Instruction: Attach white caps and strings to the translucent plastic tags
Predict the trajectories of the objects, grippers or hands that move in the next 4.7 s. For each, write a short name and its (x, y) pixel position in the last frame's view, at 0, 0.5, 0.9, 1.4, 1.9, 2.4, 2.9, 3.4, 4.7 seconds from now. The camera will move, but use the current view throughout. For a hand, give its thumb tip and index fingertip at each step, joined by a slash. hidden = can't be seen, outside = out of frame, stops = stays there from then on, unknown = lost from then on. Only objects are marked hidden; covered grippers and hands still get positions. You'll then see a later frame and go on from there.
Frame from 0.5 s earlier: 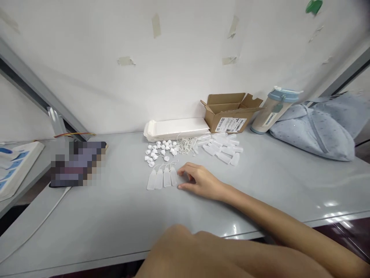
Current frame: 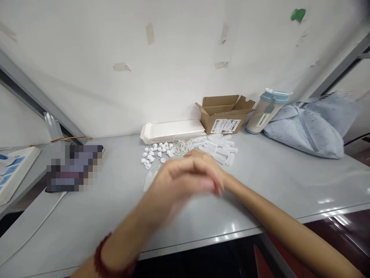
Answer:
translucent plastic tag: hidden hidden hidden hidden (195, 143) (186, 152) (185, 159) (186, 159) (180, 157)
translucent plastic tag: hidden hidden hidden hidden (242, 164) (242, 164) (242, 164) (260, 170) hidden
thin white string loop: hidden hidden (172, 141) (170, 146) (177, 151) (178, 152) (180, 157) (180, 155) (179, 154)
right hand: (186, 166)/(185, 161) (202, 148)/(198, 145) (190, 154)/(188, 148) (187, 157)/(187, 151) (199, 144)/(198, 141) (191, 153)/(192, 151) (188, 161)/(188, 160) (253, 161)/(262, 158) (181, 161)/(177, 151)

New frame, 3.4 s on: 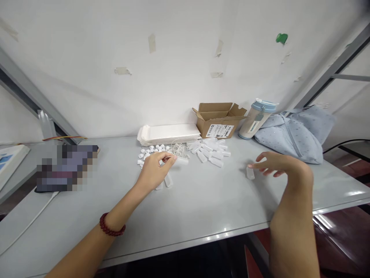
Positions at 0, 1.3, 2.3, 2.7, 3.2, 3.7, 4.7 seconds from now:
translucent plastic tag: (182, 161) (176, 158) (179, 171) (174, 169) (174, 173) (172, 176) (170, 178)
left hand: (176, 157)/(176, 161) (175, 160)/(178, 155) (169, 157)/(171, 156) (179, 176)/(178, 167) (173, 181)/(172, 168) (150, 194)/(150, 174) (157, 190)/(152, 170)
right hand: (244, 164)/(252, 161) (176, 162)/(173, 153) (176, 169)/(177, 165) (174, 171)/(176, 170) (173, 176)/(174, 169) (172, 189)/(171, 171) (168, 189)/(170, 173)

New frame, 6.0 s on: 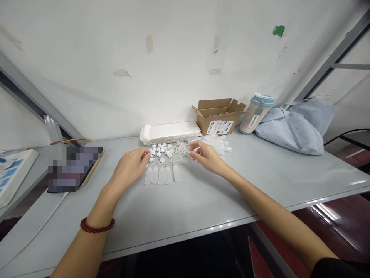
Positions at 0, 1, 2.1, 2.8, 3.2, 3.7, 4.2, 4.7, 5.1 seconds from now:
translucent plastic tag: hidden (204, 152) (193, 145) (185, 154) (184, 159) (185, 158) (185, 157) (184, 159) (183, 165)
thin white string loop: hidden hidden (172, 135) (178, 148) (182, 152) (184, 153) (184, 153) hidden hidden
left hand: (151, 155)/(152, 157) (180, 172)/(179, 165) (171, 137)/(172, 138) (179, 144)/(177, 146) (182, 151)/(180, 152) (186, 154)/(184, 153) (187, 155)/(185, 156) (187, 164)/(187, 152) (188, 170)/(189, 159)
right hand: (189, 152)/(189, 148) (203, 149)/(201, 146) (195, 151)/(193, 147) (188, 160)/(184, 151) (186, 166)/(181, 154) (187, 164)/(183, 152) (188, 162)/(182, 155) (187, 160)/(182, 155) (185, 163)/(180, 161)

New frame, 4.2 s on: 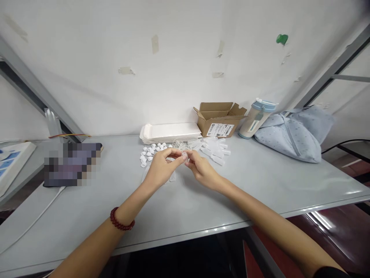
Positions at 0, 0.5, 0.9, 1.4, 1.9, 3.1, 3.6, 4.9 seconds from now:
translucent plastic tag: (184, 158) (183, 159) (182, 166) (181, 171) (178, 172) stops
left hand: (187, 156)/(185, 157) (186, 165)/(187, 153) (186, 170)/(188, 160) (179, 177)/(182, 168) (177, 176)/(181, 168) (182, 180)/(180, 166) (179, 163)/(175, 158) (183, 165)/(189, 154)
right hand: (187, 163)/(182, 156) (186, 161)/(182, 156) (184, 164)/(179, 162) (181, 171)/(178, 169) (181, 172)/(179, 170) (186, 165)/(182, 162) (194, 157)/(187, 156) (188, 164)/(181, 149)

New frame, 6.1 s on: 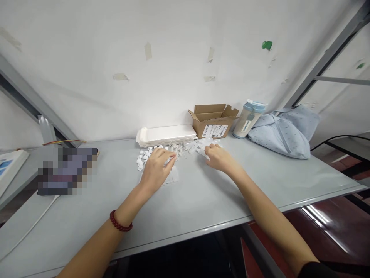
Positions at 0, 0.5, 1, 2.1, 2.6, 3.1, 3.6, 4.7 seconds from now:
translucent plastic tag: (202, 154) (193, 159) (187, 162) (182, 161) (181, 162) (182, 160) (184, 161) (181, 165)
thin white string loop: (176, 155) (178, 157) (183, 161) (180, 156) (180, 157) (179, 156) hidden hidden
left hand: (174, 157)/(178, 158) (177, 159)/(180, 159) (182, 162)/(185, 161) (182, 157)/(182, 158) (181, 157)/(183, 159) (178, 157)/(180, 158) (186, 169)/(188, 158) (185, 170)/(187, 158)
right hand: (212, 160)/(207, 156) (194, 165)/(190, 158) (188, 167)/(186, 162) (183, 167)/(181, 157) (180, 168)/(183, 164) (180, 164)/(182, 161) (184, 157)/(183, 158) (181, 162)/(182, 163)

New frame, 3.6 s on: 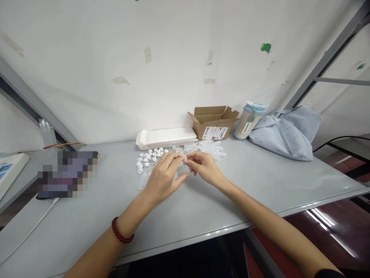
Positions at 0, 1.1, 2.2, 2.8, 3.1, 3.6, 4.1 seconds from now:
translucent plastic tag: (184, 164) (182, 168) (180, 175) stops
left hand: (187, 172)/(189, 160) (186, 173)/(188, 160) (181, 181)/(181, 166) (182, 182)/(182, 166) (173, 162)/(169, 153) (166, 160)/(167, 158) (177, 156)/(184, 155)
right hand: (184, 159)/(183, 161) (182, 165)/(183, 166) (182, 172)/(182, 176) (182, 172)/(182, 176) (183, 171)/(183, 176) (194, 157)/(190, 155) (198, 155)/(190, 150)

